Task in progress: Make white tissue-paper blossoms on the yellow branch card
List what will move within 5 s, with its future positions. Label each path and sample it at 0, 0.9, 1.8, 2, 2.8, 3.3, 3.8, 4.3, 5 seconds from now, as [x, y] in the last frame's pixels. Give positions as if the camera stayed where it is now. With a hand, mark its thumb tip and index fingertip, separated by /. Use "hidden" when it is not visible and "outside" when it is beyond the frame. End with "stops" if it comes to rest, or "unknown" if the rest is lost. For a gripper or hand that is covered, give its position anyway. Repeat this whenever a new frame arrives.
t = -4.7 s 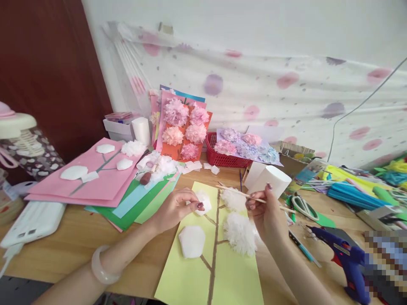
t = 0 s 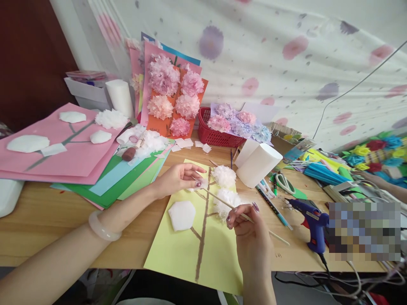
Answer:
thin wooden stick: [245, 216] [247, 217] [248, 220] [248, 220] [248, 190] [220, 180] [212, 180] [206, 173] [183, 149]
small white tissue square: [202, 184] [204, 186] [202, 190] [202, 191] [184, 163] [183, 179] [183, 180] [182, 178] [179, 177]
left hand: [203, 186]/[205, 174] [207, 190]/[208, 179] [207, 193]/[209, 180] [207, 193]/[209, 181] [187, 167]/[187, 154] [184, 181]/[187, 168] [185, 181]/[187, 167] [181, 186]/[189, 167] [178, 187]/[187, 171]
right hand: [252, 206]/[236, 217] [254, 207]/[239, 219] [253, 210]/[239, 223] [252, 211]/[239, 224] [248, 172]/[232, 192] [232, 162]/[216, 187] [218, 162]/[207, 184] [196, 157]/[198, 178] [173, 142]/[181, 161]

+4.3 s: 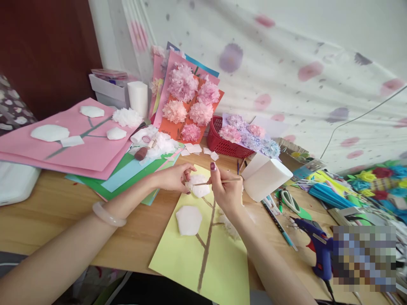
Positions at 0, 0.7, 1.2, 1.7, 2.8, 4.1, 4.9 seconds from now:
thin wooden stick: [218, 182] [196, 156] [231, 160] [188, 141] [200, 144] [252, 213] [262, 215]
left hand: [189, 192]/[198, 174] [186, 193]/[195, 177] [187, 155]/[193, 137] outside outside [117, 208]/[114, 209] [132, 144]/[129, 151]
right hand: [211, 166]/[208, 186] [187, 147]/[193, 167] [222, 149]/[217, 161] [191, 165]/[188, 163] [202, 164]/[199, 162] [253, 212]/[245, 212] unknown

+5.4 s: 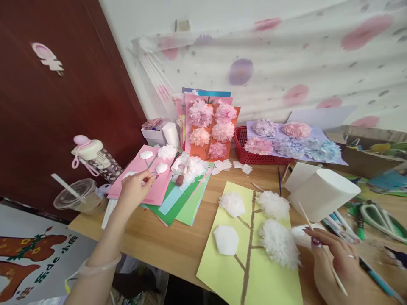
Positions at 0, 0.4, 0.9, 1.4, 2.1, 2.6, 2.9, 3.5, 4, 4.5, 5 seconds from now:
thin wooden stick: [322, 248] [310, 244] [299, 234] [302, 238] [303, 242] [299, 238] [297, 236] [291, 230] [286, 229] [282, 214] [291, 226]
small white tissue square: hidden hidden hidden hidden [219, 184] [221, 187] [220, 186] [222, 198] [221, 197] [216, 189] [214, 192]
left hand: [154, 177]/[152, 185] [190, 171]/[196, 169] [198, 171]/[201, 170] [202, 176]/[205, 177] [214, 185]/[216, 187] [219, 189]/[219, 190] [219, 190]/[218, 191] [217, 197]/[220, 200] [215, 195]/[216, 197] [210, 189]/[211, 192] [210, 191]/[209, 194]
right hand: [314, 245]/[303, 234] [303, 244]/[296, 234] [296, 245]/[291, 227] [296, 251]/[292, 229] [296, 251]/[290, 233] unknown

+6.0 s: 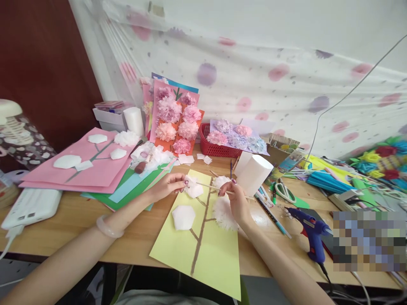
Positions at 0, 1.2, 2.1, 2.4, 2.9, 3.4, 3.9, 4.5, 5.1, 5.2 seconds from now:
thin wooden stick: [219, 189] [218, 192] [225, 192] [231, 193] [228, 196] [227, 197] [229, 196] stops
small white tissue square: [190, 182] [191, 182] [190, 182] [191, 183] [194, 192] [196, 193] [194, 192] [195, 191] [196, 188] [196, 187]
left hand: [189, 183]/[189, 187] [192, 181]/[188, 187] [191, 183]/[186, 189] [192, 183]/[187, 190] [195, 192]/[191, 196] [195, 194]/[196, 191] [195, 195]/[194, 192] [194, 194]/[197, 182] stops
right hand: [233, 180]/[222, 194] [236, 187]/[225, 200] [235, 185]/[226, 197] [238, 184]/[229, 198] [235, 185]/[229, 202] [235, 184]/[229, 201] [238, 183]/[231, 200] [238, 183]/[233, 199] [242, 183]/[236, 199] [243, 183]/[237, 199]

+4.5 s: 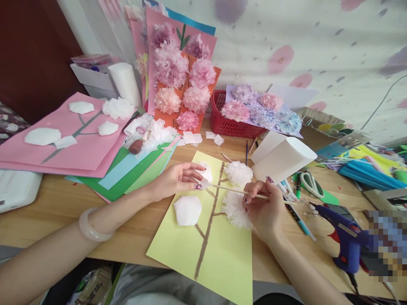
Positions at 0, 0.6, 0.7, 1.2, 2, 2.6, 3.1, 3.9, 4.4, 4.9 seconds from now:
thin wooden stick: [251, 195] [253, 193] [253, 192] [255, 196] [252, 199] [246, 194] [222, 176] [223, 185] [219, 179] [202, 165]
small white tissue square: [203, 182] [204, 179] [204, 178] [205, 183] [204, 186] [187, 167] [190, 167] [191, 174] [190, 174] hidden
left hand: [202, 188]/[206, 171] [202, 185]/[204, 170] [201, 184]/[204, 168] [202, 187]/[205, 171] [203, 190]/[207, 176] [188, 171]/[191, 157] [189, 176]/[194, 160] [192, 175]/[197, 160] [186, 179]/[195, 160] [186, 190]/[196, 158]
right hand: [265, 178]/[255, 199] [272, 179]/[259, 200] [273, 179]/[260, 200] [274, 180]/[264, 203] [266, 183]/[255, 206] [264, 178]/[239, 199] [231, 159]/[220, 179] [234, 168]/[219, 191] [223, 159]/[215, 184] [195, 138]/[200, 170]

